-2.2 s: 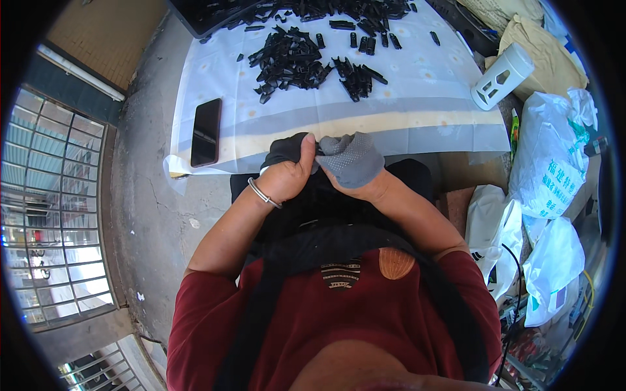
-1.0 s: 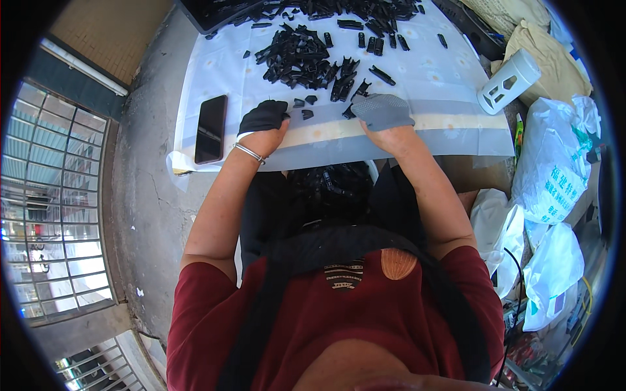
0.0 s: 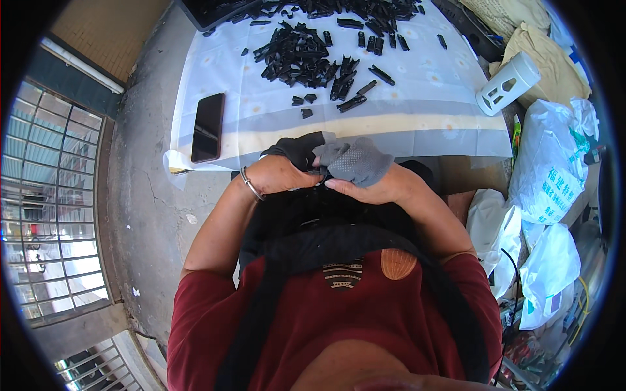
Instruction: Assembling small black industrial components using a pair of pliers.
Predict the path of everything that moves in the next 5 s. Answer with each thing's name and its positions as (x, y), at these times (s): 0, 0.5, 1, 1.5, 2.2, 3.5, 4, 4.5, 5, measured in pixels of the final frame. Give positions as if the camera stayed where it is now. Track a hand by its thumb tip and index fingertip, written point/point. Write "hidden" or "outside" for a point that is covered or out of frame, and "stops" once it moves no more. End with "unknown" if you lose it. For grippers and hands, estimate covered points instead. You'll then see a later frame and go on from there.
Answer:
long black plastic clip piece: (323, 173) (325, 146) (328, 155) hidden hidden hidden hidden hidden hidden
long black plastic clip piece: (352, 103) (352, 103) (352, 103) (352, 103) (334, 131) (313, 159) hidden hidden hidden
long black plastic clip piece: (367, 88) (367, 88) (367, 88) (367, 88) (367, 88) (367, 88) (347, 106) (326, 144) (335, 147)
small black plastic cap: (306, 112) (306, 112) (306, 112) (306, 112) (302, 129) hidden hidden hidden hidden
small black plastic cap: (297, 101) (297, 101) (297, 101) (297, 101) (297, 101) (297, 101) (295, 110) (318, 143) (317, 143)
left hand: (325, 175)/(336, 142) (300, 140)/(313, 156) (308, 135)/(314, 155) (307, 133)/(297, 135) (306, 130)/(300, 119) (298, 147)/(292, 142) (293, 109)/(294, 97) (319, 133)/(326, 136) (305, 131)/(315, 147)
right hand: (330, 182)/(320, 163) (331, 158)/(336, 142) (337, 164)/(335, 147) (334, 142)/(338, 129) (340, 146)/(344, 135) (325, 156)/(326, 141) (353, 117)/(352, 109) (329, 153)/(331, 143) (340, 154)/(345, 148)

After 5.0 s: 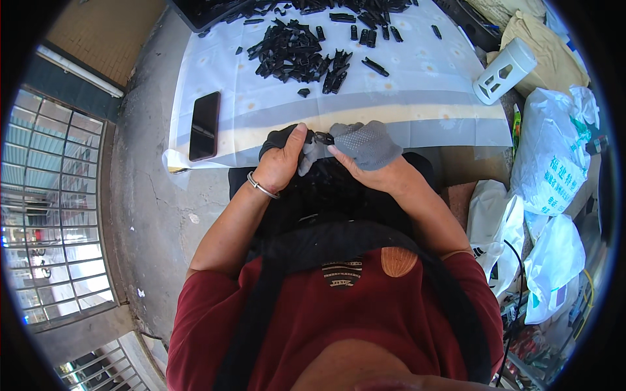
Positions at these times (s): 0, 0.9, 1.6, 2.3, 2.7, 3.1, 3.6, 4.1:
long black plastic clip piece: (329, 83) (329, 83) (329, 124) (323, 136) (324, 141) (319, 144) (320, 141) hidden
small black plastic cap: (303, 92) (303, 92) (305, 113) (307, 137) (311, 139) (313, 141) (310, 138) hidden
left hand: (299, 125)/(310, 141) (308, 147)/(291, 147) (313, 121)/(308, 116) (296, 124)/(309, 141) (306, 126)/(313, 140) (309, 130)/(312, 144) (304, 121)/(304, 143) (304, 106)/(296, 93)
right hand: (334, 147)/(339, 141) (337, 135)/(338, 123) (339, 129)/(336, 115) (328, 153)/(328, 137) (331, 150)/(334, 138) (322, 151)/(320, 139) (330, 151)/(329, 136) (337, 135)/(336, 119)

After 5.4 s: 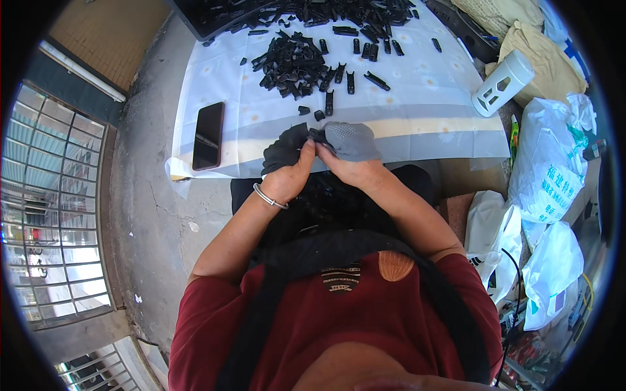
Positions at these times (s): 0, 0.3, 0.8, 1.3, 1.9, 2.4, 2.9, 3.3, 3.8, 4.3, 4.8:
long black plastic clip piece: (319, 137) (317, 152) (321, 160) hidden hidden hidden hidden hidden hidden hidden hidden
long black plastic clip piece: (330, 103) (330, 103) (330, 103) (328, 107) (336, 123) (323, 171) (327, 182) (326, 152) (327, 157) (320, 167) (324, 169)
small black plastic cap: (319, 115) (319, 115) (319, 115) (320, 115) (307, 117) (314, 170) (318, 184) (314, 150) (319, 154) hidden hidden
left hand: (309, 140)/(308, 134) (301, 134)/(316, 137) (314, 140)/(314, 154) (317, 118)/(313, 110) (315, 124)/(310, 117) (313, 182)/(325, 173) (320, 184)/(326, 179) (309, 147)/(320, 155) (313, 147)/(314, 168) (311, 160)/(310, 169) (316, 164)/(313, 175)
right hand: (319, 145)/(326, 136) (314, 158)/(317, 143) (327, 164)/(329, 155) (342, 100)/(334, 94) (341, 134)/(342, 123) (331, 175)/(321, 162) (329, 189)/(324, 169) (324, 163)/(332, 147) (337, 165)/(336, 151) (325, 181)/(321, 171) (323, 188)/(318, 175)

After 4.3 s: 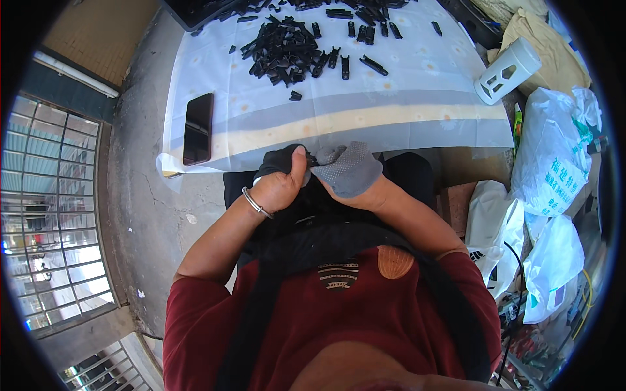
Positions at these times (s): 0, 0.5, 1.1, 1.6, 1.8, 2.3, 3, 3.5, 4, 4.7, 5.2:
long black plastic clip piece: (373, 65) (373, 65) (368, 63) (319, 121) (312, 131) (318, 134) hidden hidden hidden hidden hidden
long black plastic clip piece: hidden hidden (320, 67) (320, 67) (320, 67) (320, 67) (319, 72) (318, 76) (308, 123) (314, 130) (313, 132)
small black plastic cap: (295, 96) (295, 96) (298, 100) (304, 121) (306, 131) (306, 131) hidden hidden hidden hidden hidden
left hand: (304, 153)/(303, 161) (309, 156)/(307, 167) (293, 97)/(296, 91) (310, 121)/(312, 126) (306, 124)/(314, 130) (295, 118)/(306, 140) (258, 78)/(255, 71) (263, 96)/(267, 83) (296, 118)/(302, 115) (302, 126)/(311, 134) (291, 125)/(309, 135)
right hand: (320, 173)/(316, 163) (318, 181)/(312, 168) (391, 75)/(368, 66) (328, 138)/(329, 127) (318, 141)/(322, 130) (330, 146)/(334, 136) (292, 94)/(292, 92) (329, 93)/(323, 84) (315, 132)/(314, 118) (314, 141)/(319, 134) (316, 145)/(320, 132)

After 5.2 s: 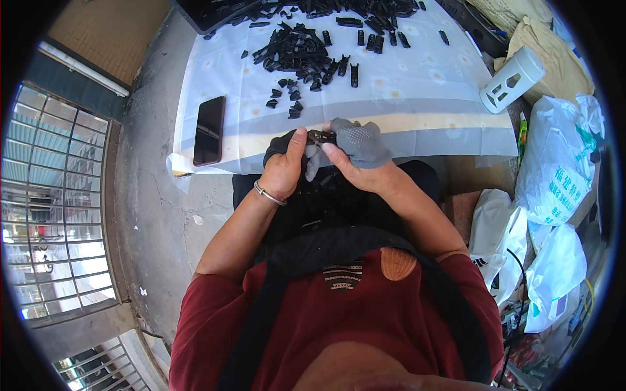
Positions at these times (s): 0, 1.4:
long black plastic clip piece: (354, 75) (336, 112)
left hand: (300, 129)/(318, 140) (289, 117)/(287, 112)
right hand: (324, 149)/(329, 136) (341, 126)/(341, 113)

